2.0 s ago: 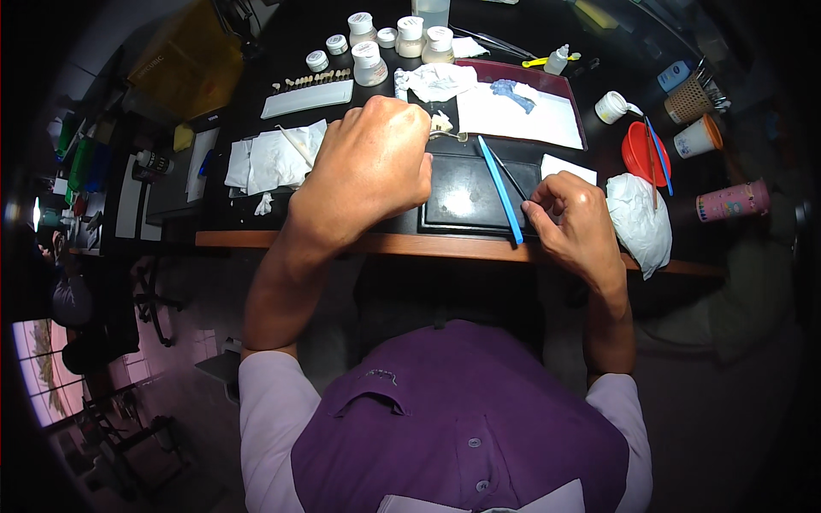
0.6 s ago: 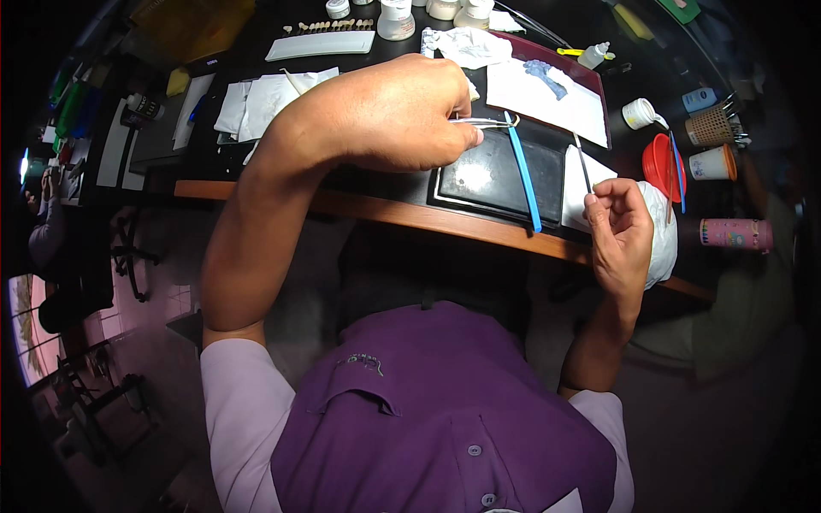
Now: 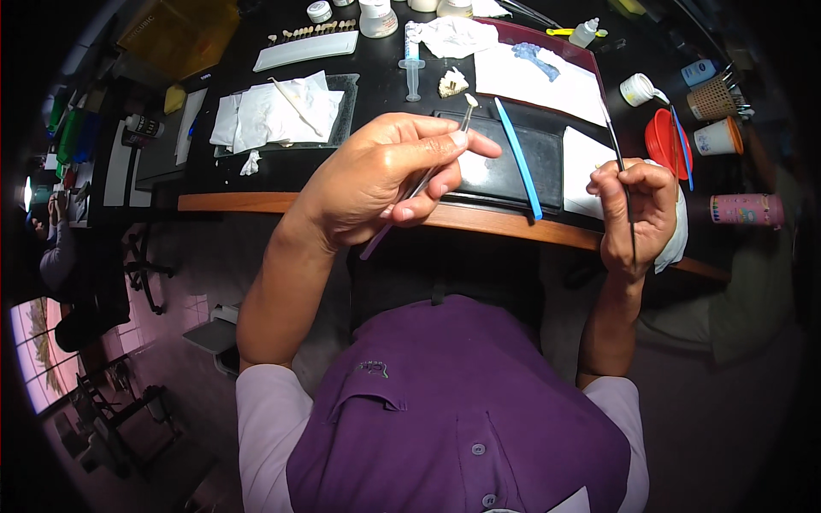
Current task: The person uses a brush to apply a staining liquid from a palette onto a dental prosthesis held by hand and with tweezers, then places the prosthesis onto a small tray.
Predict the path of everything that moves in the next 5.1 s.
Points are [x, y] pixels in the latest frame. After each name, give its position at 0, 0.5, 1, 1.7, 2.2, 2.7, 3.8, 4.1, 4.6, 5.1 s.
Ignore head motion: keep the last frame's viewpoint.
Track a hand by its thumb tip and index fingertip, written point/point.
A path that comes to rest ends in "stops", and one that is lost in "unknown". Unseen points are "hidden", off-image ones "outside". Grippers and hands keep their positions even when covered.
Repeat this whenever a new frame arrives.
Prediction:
curved metal tweezers: [418, 186] [389, 176] [386, 178] [390, 163] [392, 145] [394, 154] [456, 236] [466, 235] stops
small dental crown: [471, 99] [429, 133] [427, 137] [439, 127] [435, 112] [436, 123] [438, 144] [455, 150] [461, 153] [464, 154]
thin black brush: [622, 173] [576, 157] [573, 150] [595, 142] [634, 105] [625, 106] [625, 198] [622, 192] [617, 186] [617, 184]
black palette lid: [500, 162] [498, 160] [495, 159] [512, 147] [557, 91] [551, 95] stops
light blue plastic spatula: [520, 158] [518, 157] [518, 156] [536, 154] [581, 95] [574, 98] stops
left hand: [460, 130]/[489, 151] [420, 173]/[419, 172] [416, 175]/[416, 171] [399, 169]/[418, 138] [385, 157]/[406, 124] [390, 164]/[411, 129] [441, 235]/[456, 197] [454, 237]/[467, 206] stops
right hand: [611, 179]/[623, 173] [550, 213]/[565, 146] [554, 210]/[563, 142] [566, 203]/[586, 141] [601, 151]/[622, 98] [592, 153]/[611, 103] [596, 184]/[594, 184] [585, 179]/[583, 189] [580, 173]/[578, 186] [582, 172]/[579, 182]

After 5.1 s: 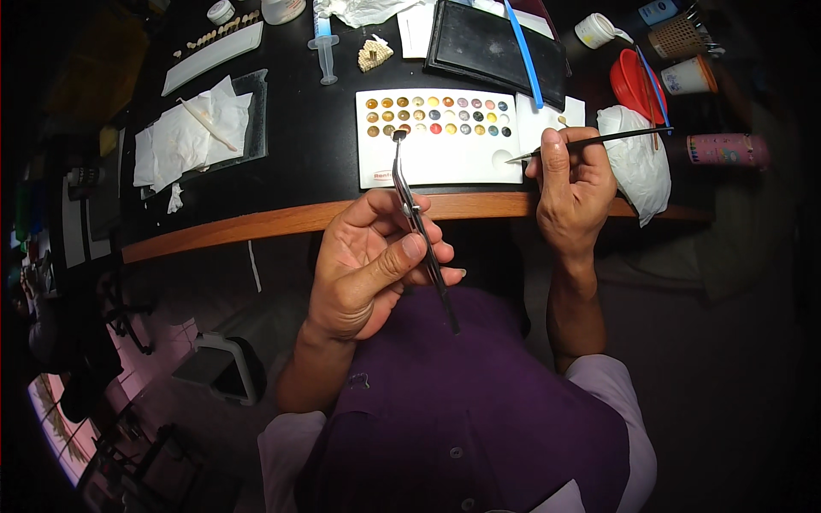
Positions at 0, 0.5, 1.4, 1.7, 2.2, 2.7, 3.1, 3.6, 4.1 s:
curved metal tweezers: [422, 237] [423, 234] [430, 236] [430, 236] [432, 238] [436, 238] [437, 238] [442, 238] [416, 249]
thin black brush: [590, 141] [586, 138] [585, 136] [592, 141] [587, 141] [589, 141] [589, 142] [533, 185] [490, 210]
left hand: [405, 241]/[415, 193] [406, 237]/[419, 191] [417, 236]/[426, 198] [417, 236]/[426, 198] [410, 235]/[426, 188] [404, 228]/[424, 182] [405, 227]/[426, 183] [395, 211]/[420, 177] [379, 214]/[405, 178]
right hand: [546, 131]/[545, 143] [544, 131]/[544, 142] [544, 130]/[543, 144] [551, 131]/[550, 144] [550, 132]/[547, 145] [549, 133]/[547, 146] [548, 133]/[546, 145] [491, 169]/[502, 159] [462, 191]/[472, 178]

